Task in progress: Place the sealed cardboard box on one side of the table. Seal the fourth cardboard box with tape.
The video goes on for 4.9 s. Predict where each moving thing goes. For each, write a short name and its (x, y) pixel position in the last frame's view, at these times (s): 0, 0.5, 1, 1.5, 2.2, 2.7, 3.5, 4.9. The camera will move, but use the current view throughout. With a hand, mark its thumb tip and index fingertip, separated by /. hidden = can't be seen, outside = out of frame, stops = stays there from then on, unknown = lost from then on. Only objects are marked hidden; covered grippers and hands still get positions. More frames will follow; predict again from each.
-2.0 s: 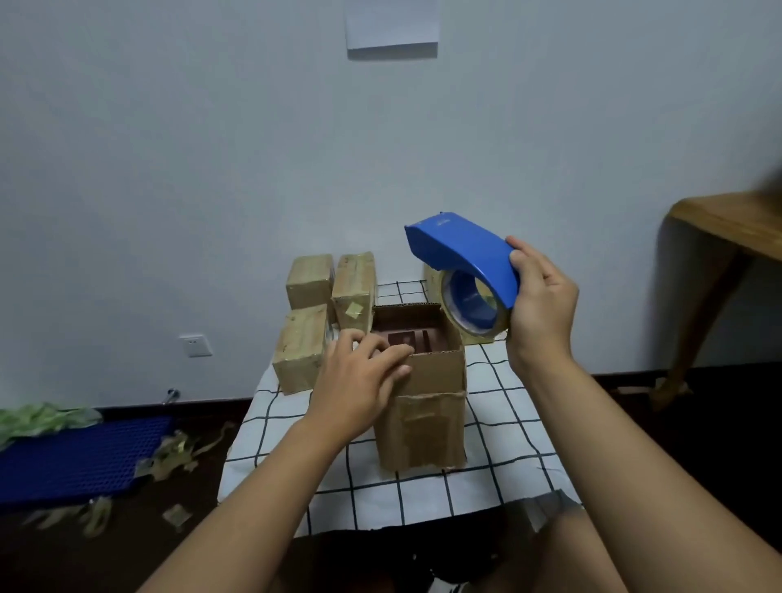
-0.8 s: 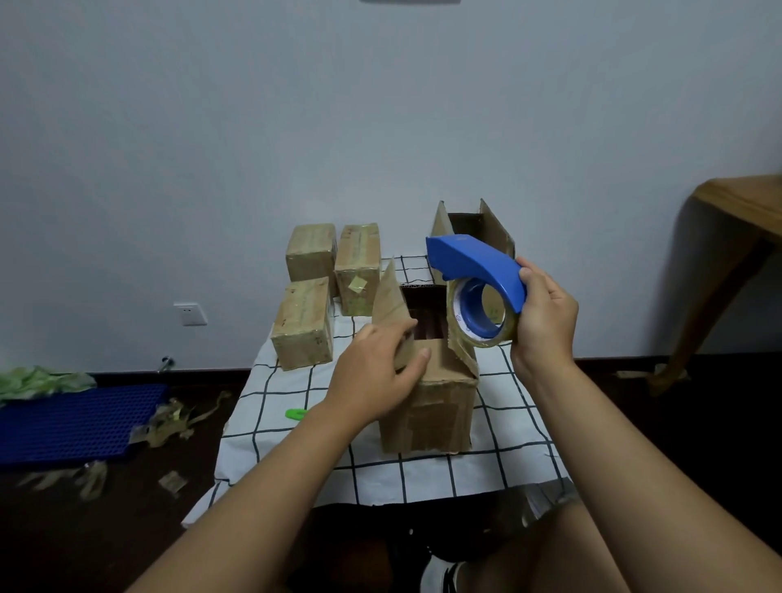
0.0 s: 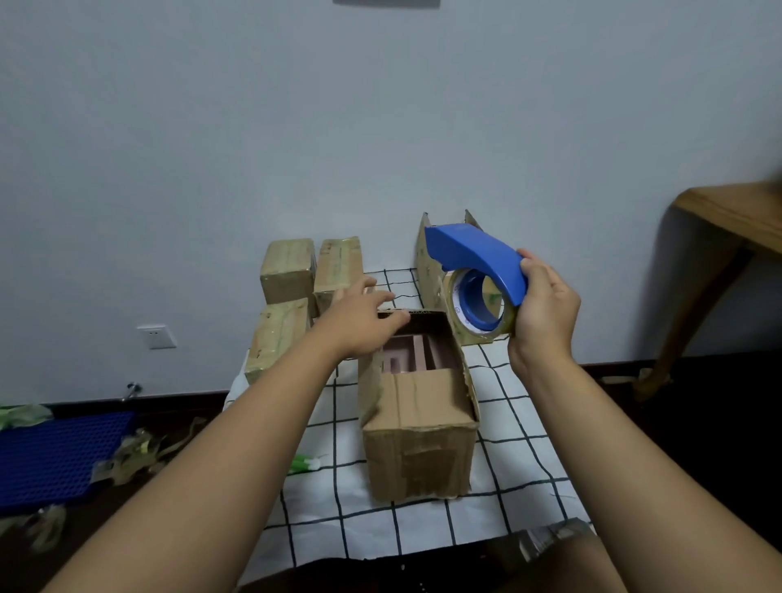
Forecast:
blue tape dispenser with tape roll: (479, 279) (459, 294) (465, 309) (510, 301) (502, 295) (455, 301) (425, 326) (472, 316)
large cardboard box with shipping label: (418, 410) (414, 407) (415, 406) (422, 413) (444, 400) (432, 398) stops
left hand: (406, 308)/(393, 294) (404, 303)/(398, 298) (430, 359)/(420, 335) (360, 393)/(410, 342) (481, 417)/(429, 358) (424, 370)/(420, 349) (358, 316)/(381, 313) (343, 318)/(355, 334)
right hand: (523, 264)/(517, 252) (502, 281)/(493, 270) (507, 296)/(498, 285) (559, 291)/(553, 279) (550, 284)/(544, 272) (494, 284)/(480, 271) (456, 299)/(437, 294) (491, 275)/(469, 274)

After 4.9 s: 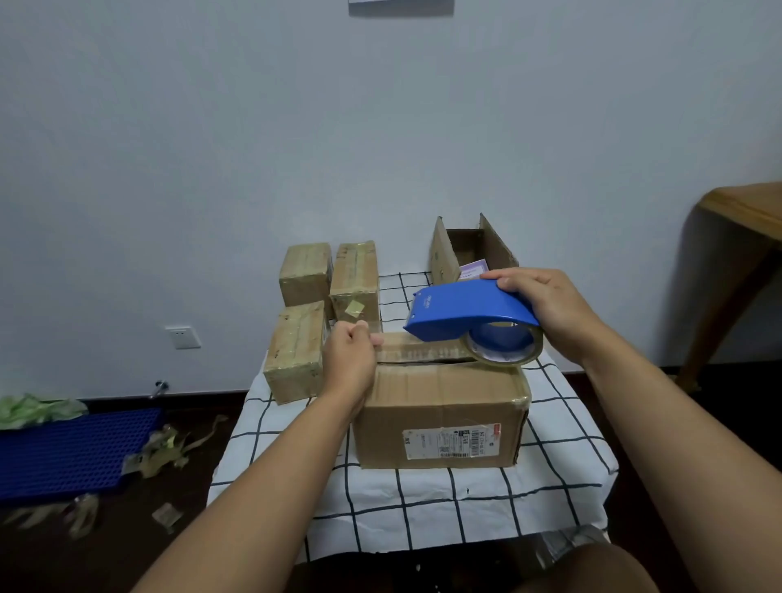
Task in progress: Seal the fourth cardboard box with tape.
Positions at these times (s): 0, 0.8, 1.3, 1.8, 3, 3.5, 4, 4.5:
blue tape dispenser with tape roll: (481, 319) (469, 324) (469, 324) (461, 329) stops
left hand: (356, 321)/(368, 336) (340, 316)/(353, 327) (323, 320)/(332, 328) (324, 333)/(334, 350) (331, 347)/(334, 355) (345, 370)/(351, 382) (362, 380)/(374, 385) (420, 388)/(375, 343)
right hand: (500, 278)/(478, 278) (492, 290)/(471, 288) (487, 286)/(469, 286) (479, 286)/(455, 292) (480, 289)/(459, 295) stops

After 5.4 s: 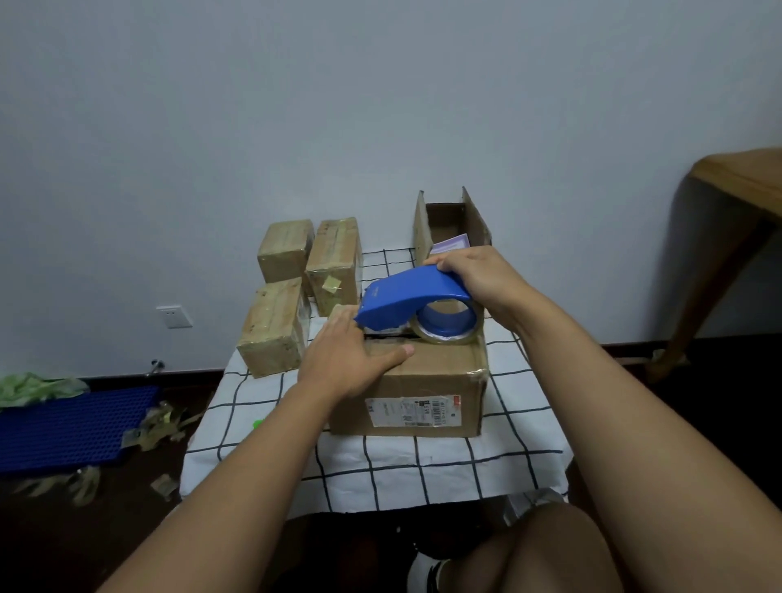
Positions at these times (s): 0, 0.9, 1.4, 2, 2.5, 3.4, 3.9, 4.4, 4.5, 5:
blue tape dispenser with tape roll: (423, 303) (474, 306) (475, 306) (474, 306) (470, 306) (550, 316) (560, 325) (574, 337) stops
left hand: (413, 344)/(382, 316) (417, 368)/(377, 314) (416, 366)/(382, 312) (449, 368)/(409, 316) (472, 366)/(419, 321) (473, 362)/(444, 318) (495, 365)/(475, 314) (497, 363)/(490, 319) stops
right hand: (443, 262)/(423, 268) (492, 260)/(472, 273) (494, 261)/(474, 274) (493, 262)/(475, 276) (488, 261)/(470, 274) (571, 275)/(550, 283) (587, 288)/(564, 291) (602, 299)/(580, 305) (606, 301)/(583, 308) (581, 295)/(565, 314)

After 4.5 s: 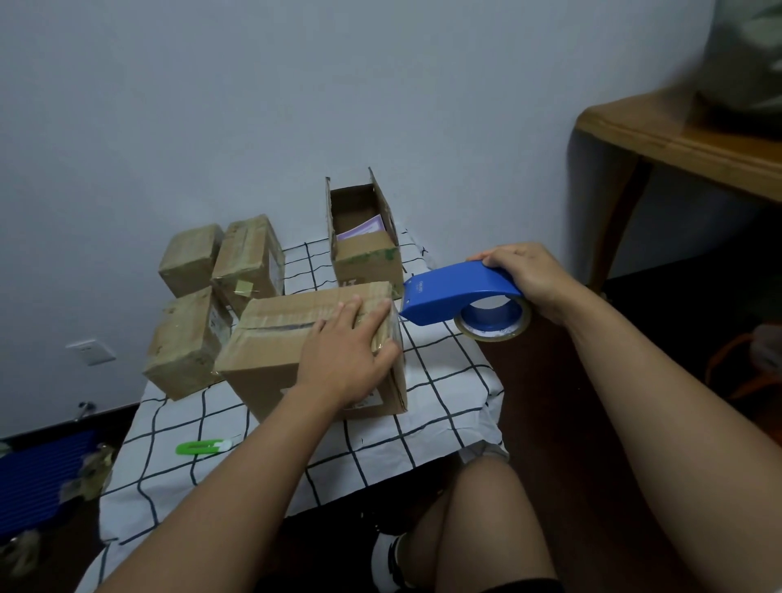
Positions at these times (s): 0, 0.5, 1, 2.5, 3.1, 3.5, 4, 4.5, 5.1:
blue tape dispenser with tape roll: (468, 298) (462, 301) (460, 322) (413, 283) (373, 286) (352, 288) (352, 278) (251, 290) (263, 243)
large cardboard box with shipping label: (316, 352) (316, 353) (316, 353) (299, 363) (279, 358) (279, 358) (278, 357) (272, 357) (276, 349)
left hand: (390, 338)/(387, 296) (394, 337)/(388, 296) (393, 338)/(395, 302) (360, 340)/(348, 316) (301, 368)/(302, 334) (303, 364)/(298, 328) (306, 361)/(303, 328) (294, 369)/(275, 363) (301, 368)/(280, 359)
right hand: (488, 260)/(467, 270) (462, 258)/(452, 279) (463, 286)/(459, 294) (435, 256)/(423, 253) (397, 261)/(383, 255) (379, 259)/(365, 254) (390, 250)/(373, 246) (276, 255)/(267, 253) (282, 217)/(275, 217)

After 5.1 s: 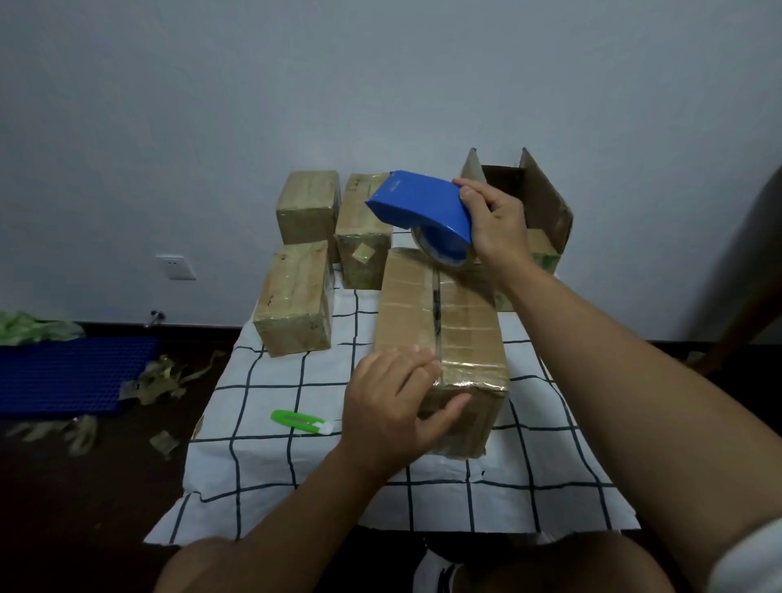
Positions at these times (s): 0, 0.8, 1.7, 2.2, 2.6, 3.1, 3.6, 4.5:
blue tape dispenser with tape roll: (428, 214) (420, 301) (519, 299) (560, 336) (541, 368) (529, 369) (514, 383) (640, 349)
left hand: (462, 387)/(436, 366) (468, 400)/(406, 364) (452, 375)/(449, 357) (384, 293)/(413, 326) (428, 355)/(440, 352) (422, 345)/(444, 347) (405, 372)/(413, 361) (372, 325)/(370, 329)
right hand: (464, 189)/(450, 186) (469, 263)/(448, 258) (586, 282)/(568, 275) (624, 317)/(587, 303) (592, 338)/(565, 334) (577, 341)/(544, 333) (572, 349)/(536, 337) (677, 302)/(645, 289)

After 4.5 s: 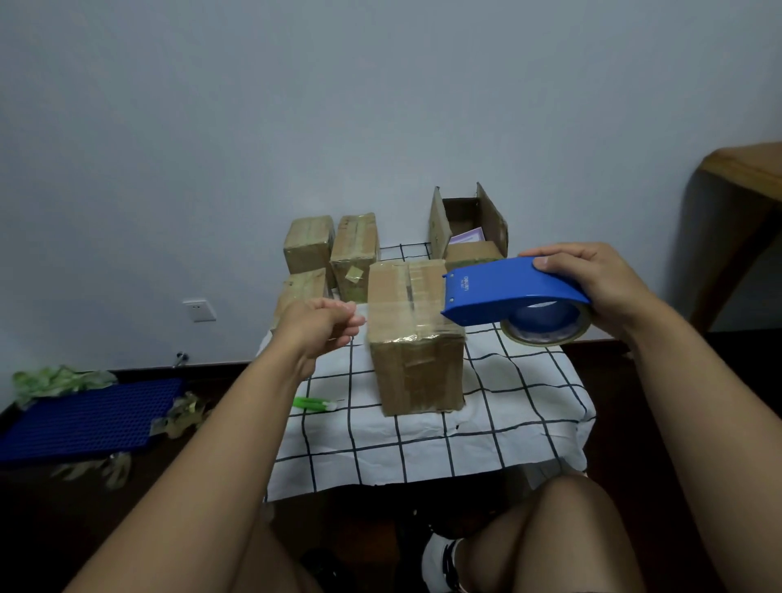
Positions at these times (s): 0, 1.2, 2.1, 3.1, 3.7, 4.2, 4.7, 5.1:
blue tape dispenser with tape roll: (522, 297) (531, 301) (524, 320) (533, 318) (549, 325) (536, 323) stops
left hand: (354, 307)/(352, 310) (370, 325)/(373, 328) (366, 345)/(375, 321) (458, 361)/(443, 330) (454, 357)/(447, 330) (457, 358)/(459, 327) stops
right hand: (535, 263)/(518, 259) (529, 261)/(516, 268) (525, 285)/(513, 288) (543, 286)/(526, 287) (540, 287)/(532, 295) (517, 283)/(515, 295) (511, 293)/(517, 299) (513, 291)/(519, 296)

